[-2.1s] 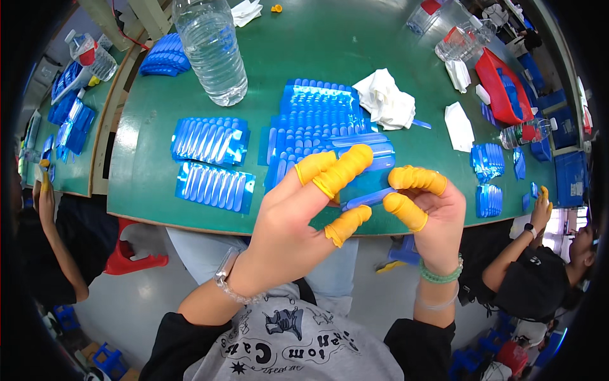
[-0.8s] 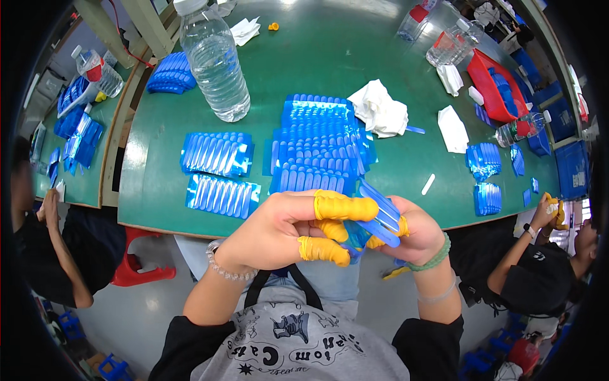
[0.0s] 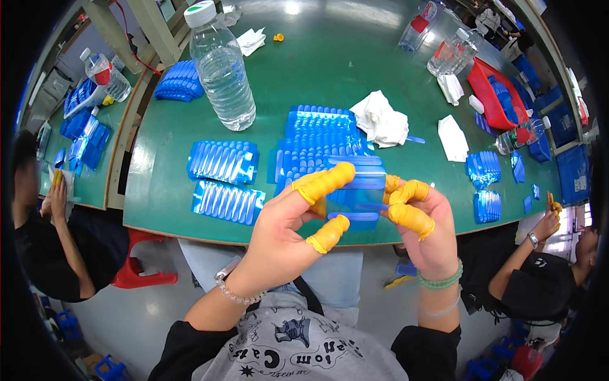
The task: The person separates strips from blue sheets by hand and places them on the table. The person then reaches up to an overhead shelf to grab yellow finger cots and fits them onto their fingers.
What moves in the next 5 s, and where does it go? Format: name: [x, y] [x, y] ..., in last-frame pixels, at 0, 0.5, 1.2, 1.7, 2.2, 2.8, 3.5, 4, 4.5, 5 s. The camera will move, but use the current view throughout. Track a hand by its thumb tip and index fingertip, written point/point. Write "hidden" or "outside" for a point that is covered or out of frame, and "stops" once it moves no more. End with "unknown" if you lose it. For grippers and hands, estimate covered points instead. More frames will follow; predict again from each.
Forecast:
blue backing sheet with strips: [356, 190] [358, 189] [351, 190] [320, 198] [298, 176] [257, 190] [291, 190] [248, 197] [208, 175] [220, 179]
narrow blue strip: [375, 207] [361, 198] [350, 198] hidden hidden hidden hidden hidden hidden hidden
worn yellow finger cot: [409, 191] [406, 178] [394, 176] [359, 175] [342, 155] [327, 145] [338, 153] [277, 163] [241, 141] [253, 143]
left hand: [343, 229]/[344, 172] [351, 228]/[353, 171] [337, 213]/[337, 173] [303, 209]/[305, 174] [279, 198]/[279, 165] [248, 218]/[234, 181] [274, 213]/[272, 187] [239, 221]/[237, 193] [211, 197]/[192, 167] [210, 202]/[200, 164]
right hand: [394, 210]/[395, 199] [384, 199]/[387, 193] [368, 199]/[373, 190] [342, 196]/[351, 193] [326, 177]/[330, 155] [288, 205]/[316, 128] [302, 198]/[324, 140] [256, 210]/[263, 151] [223, 192]/[221, 132] [234, 197]/[243, 134]

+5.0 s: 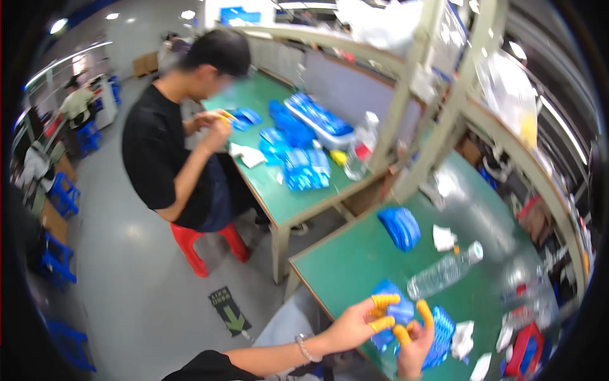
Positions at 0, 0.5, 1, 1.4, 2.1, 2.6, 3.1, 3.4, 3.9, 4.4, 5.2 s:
blue backing sheet with strips: [398, 316] [390, 325] [399, 333] [400, 331] [409, 331] [431, 360] [437, 359] [433, 364] [448, 362] [443, 364] [441, 357]
worn yellow finger cot: [425, 313] [421, 337] [426, 338] [425, 341] [425, 350] [436, 377] [441, 375] [441, 375] [461, 371] [456, 373] [476, 373]
left hand: [390, 324]/[396, 302] [378, 341]/[387, 309] [383, 349]/[396, 324] [386, 342]/[394, 323] [395, 344]/[403, 328] [414, 369]/[429, 358] [422, 371]/[438, 362] [423, 374]/[435, 363] [432, 378]/[449, 356] outside/[444, 359] [428, 366]/[439, 351]
right hand: [394, 329]/[421, 304] [386, 352]/[414, 327] [392, 353]/[420, 328] [395, 348]/[420, 332] [405, 347]/[416, 344] [424, 378]/[430, 372] [431, 376]/[433, 369] [432, 376]/[435, 368] [451, 373]/[453, 370] [446, 374]/[450, 373] [465, 371]/[474, 364]

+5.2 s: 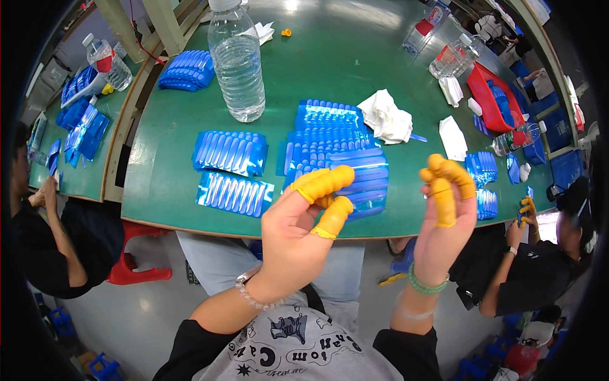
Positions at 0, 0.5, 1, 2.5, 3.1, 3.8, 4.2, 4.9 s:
blue backing sheet with strips: [362, 183] [364, 184] [354, 197] [386, 198] [377, 195] [388, 194] stops
narrow blue strip: hidden hidden hidden [413, 219] [420, 218] [399, 220] [391, 219] [398, 213]
worn yellow finger cot: [459, 177] [419, 178] [400, 179] [449, 190] [454, 191] [451, 188] [452, 190] [459, 201]
left hand: [350, 211]/[347, 176] [359, 221]/[355, 182] [349, 225]/[334, 185] [377, 243]/[373, 182] [362, 220]/[358, 182] [378, 241]/[375, 182] [382, 240]/[376, 180] [380, 228]/[372, 177]
right hand: [435, 183]/[443, 162] [372, 216]/[405, 162] [362, 212]/[388, 166] [430, 221]/[441, 175] [435, 220]/[449, 176] [417, 218]/[441, 173] [409, 219]/[440, 173] [405, 223]/[445, 180]

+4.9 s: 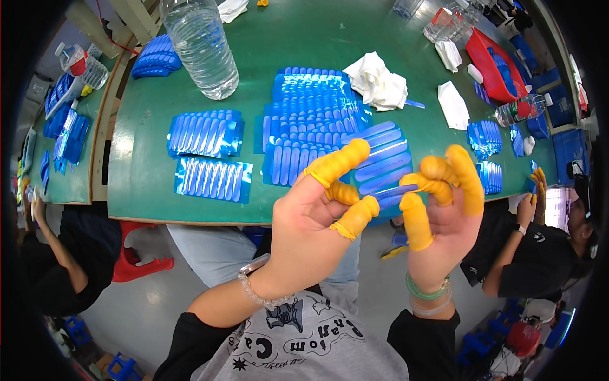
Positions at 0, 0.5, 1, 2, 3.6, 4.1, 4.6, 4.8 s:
blue backing sheet with strips: [383, 169] [371, 165] [371, 163] [389, 180] [388, 191] [395, 163] stops
narrow blue strip: [393, 192] [381, 190] [381, 188] hidden hidden hidden hidden hidden
worn yellow finger cot: [466, 178] [437, 145] [430, 141] [437, 172] [430, 181] [467, 178] [453, 186] [445, 181]
left hand: [372, 211]/[359, 149] [362, 211]/[344, 150] [364, 211]/[349, 150] [384, 209]/[366, 150] [374, 181]/[348, 133] [404, 149]/[400, 106] [415, 199]/[401, 126] [406, 212]/[390, 130]
right hand: [401, 204]/[449, 153] [420, 186]/[425, 128] [394, 179]/[408, 128] [401, 204]/[421, 155] [403, 215]/[416, 170] [511, 201]/[457, 158] [510, 212]/[440, 163] [512, 227]/[429, 156]

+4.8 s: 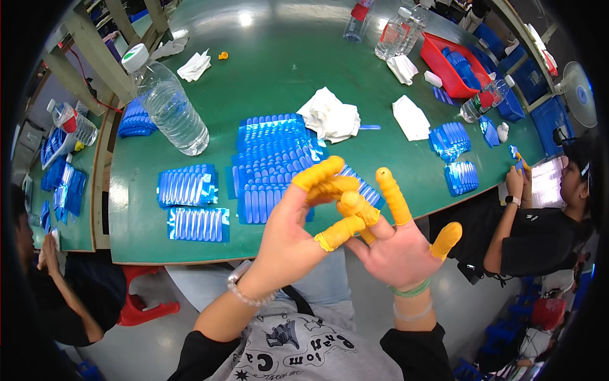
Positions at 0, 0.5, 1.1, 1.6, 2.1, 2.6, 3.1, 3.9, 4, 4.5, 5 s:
worn yellow finger cot: [393, 195] [383, 223] [376, 228] [365, 190] [385, 193] hidden hidden [258, 57] [233, 59] [218, 60] [218, 60]
left hand: [358, 230]/[331, 162] [345, 229]/[341, 224] [344, 227]/[344, 216] [336, 217]/[340, 202] [354, 231]/[352, 214] [398, 206]/[433, 163] [455, 159]/[476, 136] [261, 208]/[257, 159] [245, 222]/[237, 178] [244, 232]/[238, 186] [305, 253]/[319, 210]
right hand: [472, 221]/[376, 176] [356, 320]/[392, 183] [316, 323]/[380, 201] [425, 216]/[359, 172] [434, 244]/[387, 169] [455, 187]/[385, 147] [486, 156]/[412, 137] [261, 59]/[261, 54] [237, 59]/[235, 54] [259, 33]/[253, 27] unknown

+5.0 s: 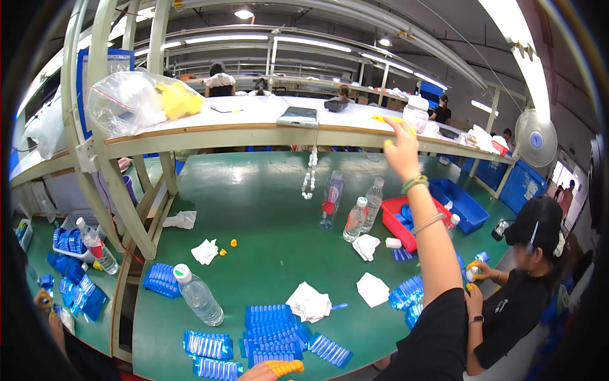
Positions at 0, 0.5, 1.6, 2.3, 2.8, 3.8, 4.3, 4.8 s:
rolled yellow finger cot: hidden [391, 124] [403, 129] [310, 366] [300, 380] outside outside outside
left hand: outside/[299, 367] [296, 371]/[296, 351] [298, 376]/[300, 361] [305, 377]/[300, 362] outside outside outside outside
right hand: [392, 141]/[387, 119] [400, 139]/[391, 120] [402, 132]/[399, 129] [319, 366]/[314, 363] outside outside outside outside

